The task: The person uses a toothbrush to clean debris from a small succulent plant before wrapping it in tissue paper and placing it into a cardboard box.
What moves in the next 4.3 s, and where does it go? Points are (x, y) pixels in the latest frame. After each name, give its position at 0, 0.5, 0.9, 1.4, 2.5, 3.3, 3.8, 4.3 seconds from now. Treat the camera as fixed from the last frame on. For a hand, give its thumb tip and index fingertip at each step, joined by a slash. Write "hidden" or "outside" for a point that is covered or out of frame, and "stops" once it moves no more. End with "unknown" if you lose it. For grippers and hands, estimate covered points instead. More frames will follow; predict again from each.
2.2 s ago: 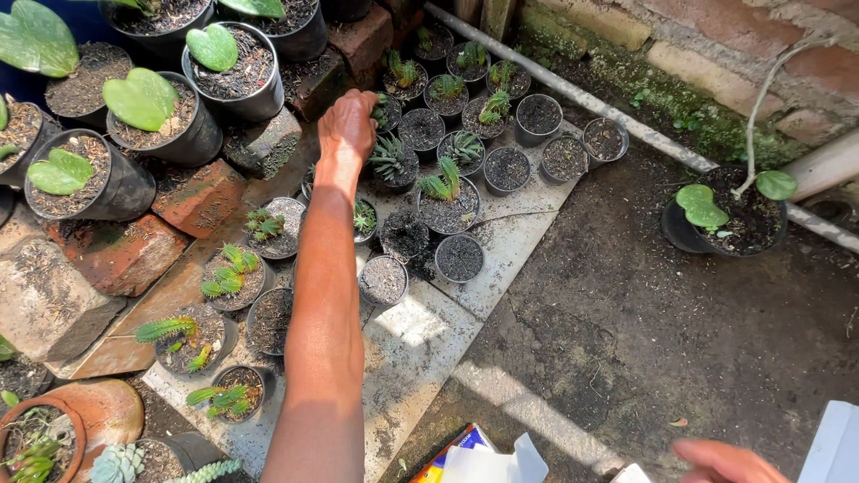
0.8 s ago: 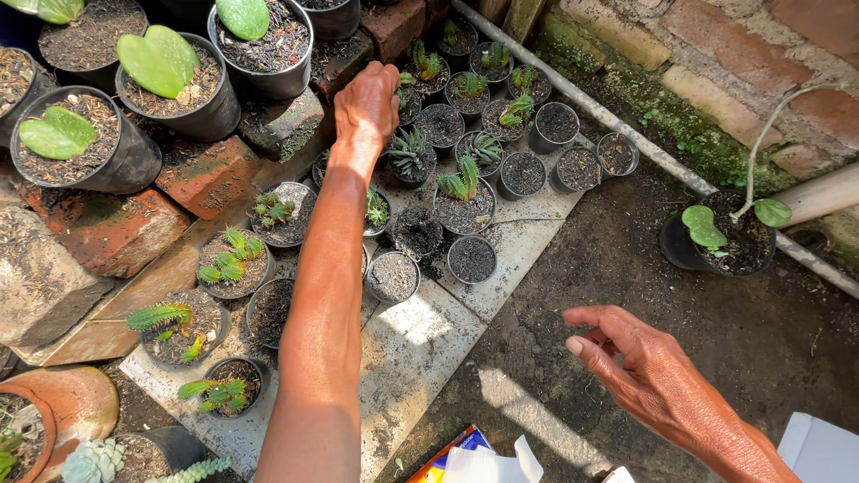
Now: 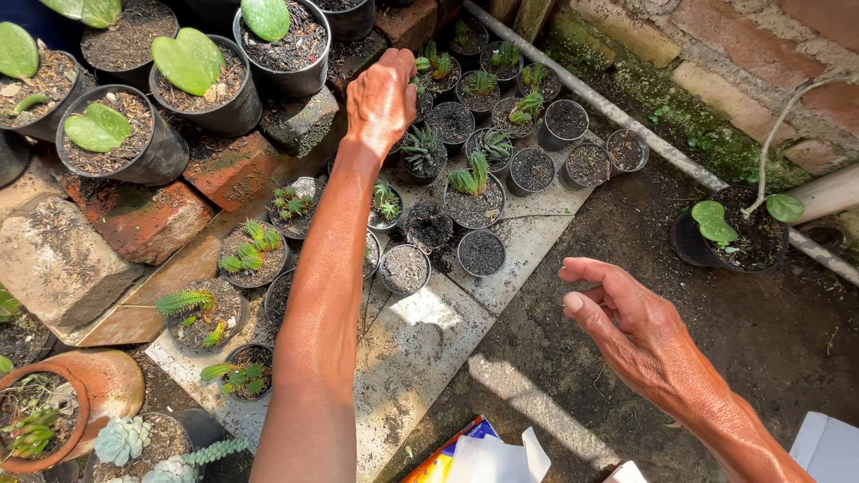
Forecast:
small green succulent: (421, 68) (427, 57) (437, 54) (599, 109) outside outside outside outside
left hand: (404, 87)/(406, 83) (418, 79)/(413, 69) (427, 77)/(422, 68) (580, 125)/(574, 123) outside outside outside outside
right hand: (575, 304)/(561, 274) (606, 327)/(589, 289) (633, 327)/(623, 296) outside/(849, 323) outside outside outside outside

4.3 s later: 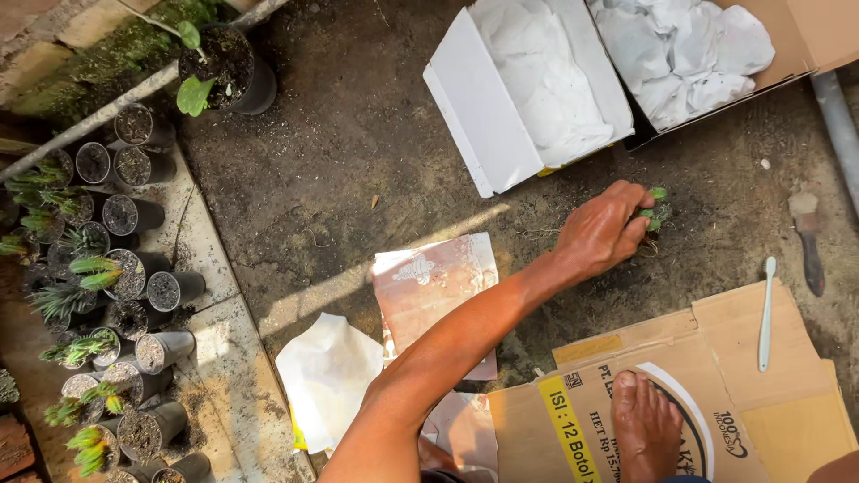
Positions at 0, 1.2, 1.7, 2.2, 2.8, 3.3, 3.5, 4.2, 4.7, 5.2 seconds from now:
small green succulent: (654, 211) (643, 203) (639, 208) (671, 203) (618, 219) (638, 218) (638, 215) (632, 217) (641, 212) (654, 220)
white toothbrush: (766, 315) (771, 313) (780, 291) (768, 252) (706, 214) (683, 239) (707, 221) (674, 234) (679, 236) (686, 212)
left hand: (647, 220)/(652, 202) (633, 209)/(630, 198) (630, 200)/(620, 196) (638, 217)/(653, 218) (607, 231)/(595, 228) (628, 231)/(614, 229) (627, 228)/(615, 227) (628, 234)/(626, 227) (622, 230)/(625, 226) (633, 224)/(640, 217)
right hand: (621, 396)/(625, 377) (766, 328)/(778, 336) (774, 321)/(784, 326) (780, 287)/(783, 279) (736, 255)/(726, 227) (722, 273)/(716, 247) (730, 265)/(727, 236) (701, 267)/(692, 250) (705, 271)/(690, 262) (680, 245)/(677, 237)

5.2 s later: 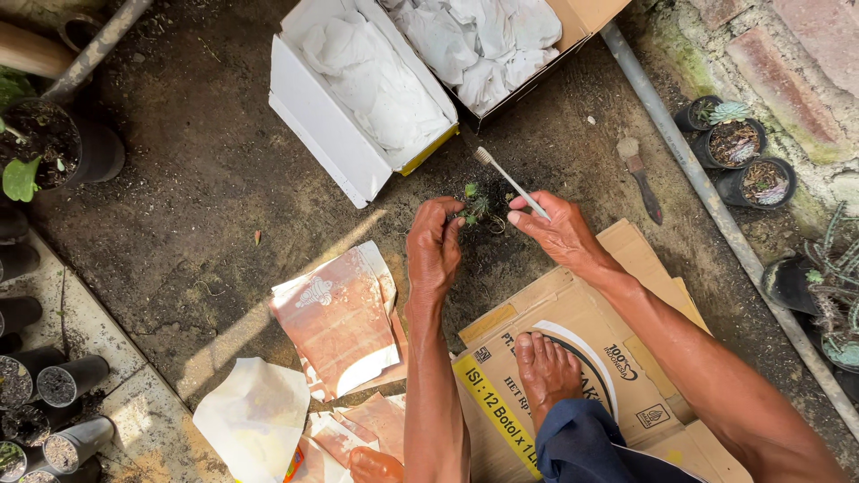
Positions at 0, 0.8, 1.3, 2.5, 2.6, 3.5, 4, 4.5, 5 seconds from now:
small green succulent: (475, 205) (465, 196) (459, 197) (456, 199) (456, 199) (473, 214) (480, 210) (489, 180) (484, 179)
white toothbrush: (517, 186) (510, 206) (524, 193) (509, 225) (513, 220) (522, 193) (514, 196) (527, 172) (514, 192)
left hand: (459, 213)/(463, 206) (450, 210)/(449, 206) (448, 209)/(445, 205) (449, 214)/(443, 210) (449, 215)/(443, 211) (454, 223)/(452, 214) (460, 216)/(454, 203) (478, 218)/(475, 211) (494, 220)/(486, 214)
right hand: (517, 217)/(516, 209) (528, 241)/(523, 230) (543, 228)/(538, 213) (521, 254)/(521, 244) (526, 251)/(526, 241) (519, 224)/(518, 219) (507, 236)/(507, 227) (504, 208)/(508, 203) (496, 217)/(501, 207)

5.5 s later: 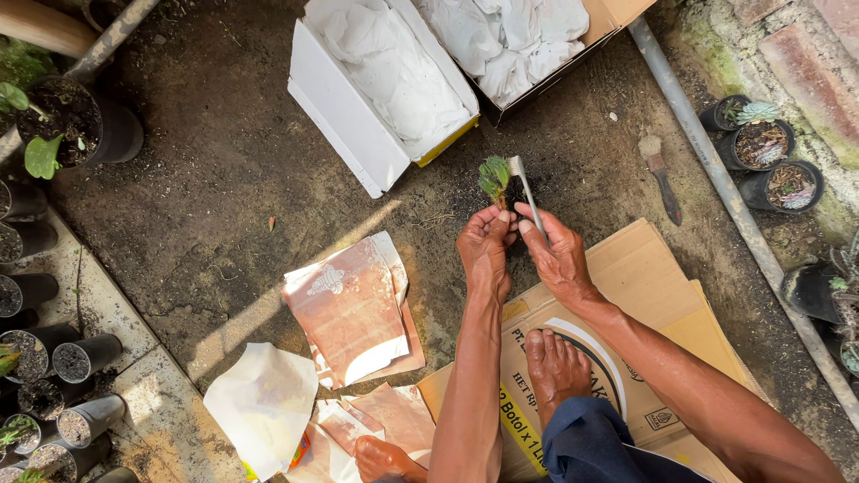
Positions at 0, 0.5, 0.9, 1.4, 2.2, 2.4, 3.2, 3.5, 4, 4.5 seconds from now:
small green succulent: (495, 181) (488, 181) (501, 187) (504, 189) (506, 166) (507, 166) (504, 188) (504, 192) (504, 192) (494, 181)
white toothbrush: (529, 197) (520, 218) (521, 218) (518, 216) (541, 197) (539, 192) (552, 168) (525, 210) (530, 200) (538, 188)
left hand: (505, 212)/(502, 210) (488, 213)/(490, 213) (491, 220)/(497, 222) (492, 223)/(498, 227) (495, 196)/(502, 205) (493, 197)/(501, 205) (490, 216)/(495, 226) (484, 219)/(486, 231) (483, 223)/(486, 232) (483, 211)/(492, 222)
right hand: (524, 222)/(517, 206) (547, 244)/(539, 224) (563, 234)/(551, 210) (557, 241)/(552, 220) (584, 219)/(574, 196) (582, 211)/(572, 191) (578, 210)/(572, 189) (575, 219)/(563, 199) (570, 222)/(561, 202) (573, 227)/(562, 203)

